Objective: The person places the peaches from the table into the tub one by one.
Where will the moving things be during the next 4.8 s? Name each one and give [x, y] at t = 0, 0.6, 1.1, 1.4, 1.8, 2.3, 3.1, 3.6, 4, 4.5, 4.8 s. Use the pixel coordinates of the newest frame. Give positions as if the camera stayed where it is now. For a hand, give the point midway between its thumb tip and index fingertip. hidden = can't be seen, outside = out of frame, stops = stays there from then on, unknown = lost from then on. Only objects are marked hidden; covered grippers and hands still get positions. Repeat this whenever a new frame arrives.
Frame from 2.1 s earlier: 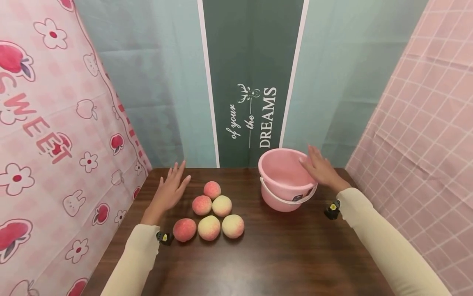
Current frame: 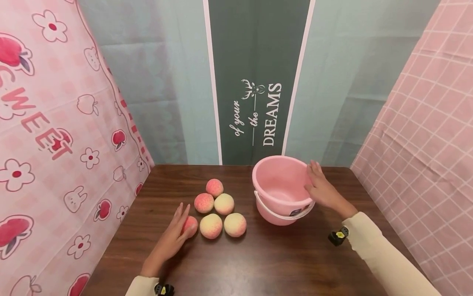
red peach: [188, 227] [188, 227] [187, 226] [188, 226] [188, 219] [193, 207] [211, 190] [220, 184] [228, 181] [233, 181] [236, 180]
left hand: [194, 218] [193, 222] [193, 226] [194, 226] [195, 219] [200, 206] [217, 189] [226, 183] [235, 180] [240, 179] [241, 179]
right hand: [313, 174] [307, 167] stops

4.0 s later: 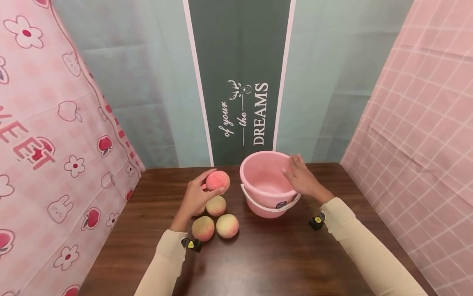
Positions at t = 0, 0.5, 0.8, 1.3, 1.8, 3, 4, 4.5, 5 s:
red peach: [217, 183] [222, 182] [225, 181] [229, 177] [236, 177] [244, 172] [254, 172] [257, 174] [260, 177]
left hand: [225, 181] [229, 180] [230, 179] [236, 177] [244, 174] [252, 170] [263, 170] [267, 173] [271, 176]

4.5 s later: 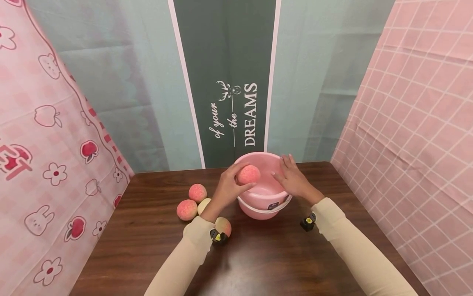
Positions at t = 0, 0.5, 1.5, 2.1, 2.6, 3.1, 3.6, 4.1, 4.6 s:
left hand: [258, 174] [262, 178] [258, 175] [246, 180] [236, 186] [231, 193] [229, 201] [229, 208] [229, 211]

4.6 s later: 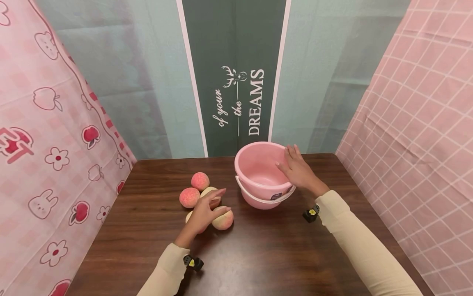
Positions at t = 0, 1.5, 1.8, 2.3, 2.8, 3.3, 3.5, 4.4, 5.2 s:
yellow peach with pink blush: [222, 218] [222, 218] [225, 217] [225, 219] [227, 217] [227, 211] [227, 207] [223, 191] [225, 183]
left hand: [232, 200] [233, 214] [233, 218] [231, 222] [234, 222] [235, 214] [236, 210] [230, 192] [232, 181]

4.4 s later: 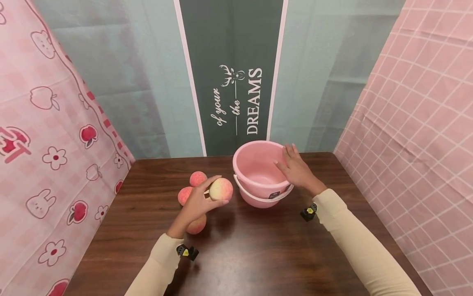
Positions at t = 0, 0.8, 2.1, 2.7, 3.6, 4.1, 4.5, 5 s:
yellow peach with pink blush: [221, 190] [223, 181] [229, 171] [232, 168] [236, 164] [238, 163] [243, 161] [246, 161]
left hand: [228, 190] [230, 180] [236, 168] [239, 167] [242, 164] [246, 162] [250, 159] [253, 159]

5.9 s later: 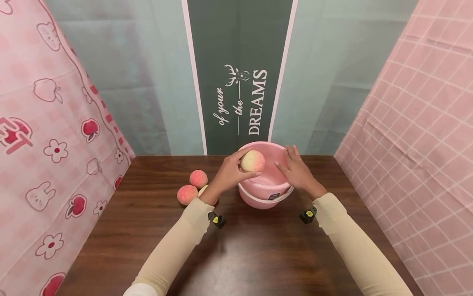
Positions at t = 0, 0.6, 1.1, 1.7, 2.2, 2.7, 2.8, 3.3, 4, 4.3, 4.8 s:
yellow peach with pink blush: [253, 162] [254, 162] [254, 175] stops
left hand: [262, 161] [263, 162] [263, 158] [259, 154] [254, 155] [244, 159] [242, 159] [231, 164] [224, 171] [222, 175] [217, 181]

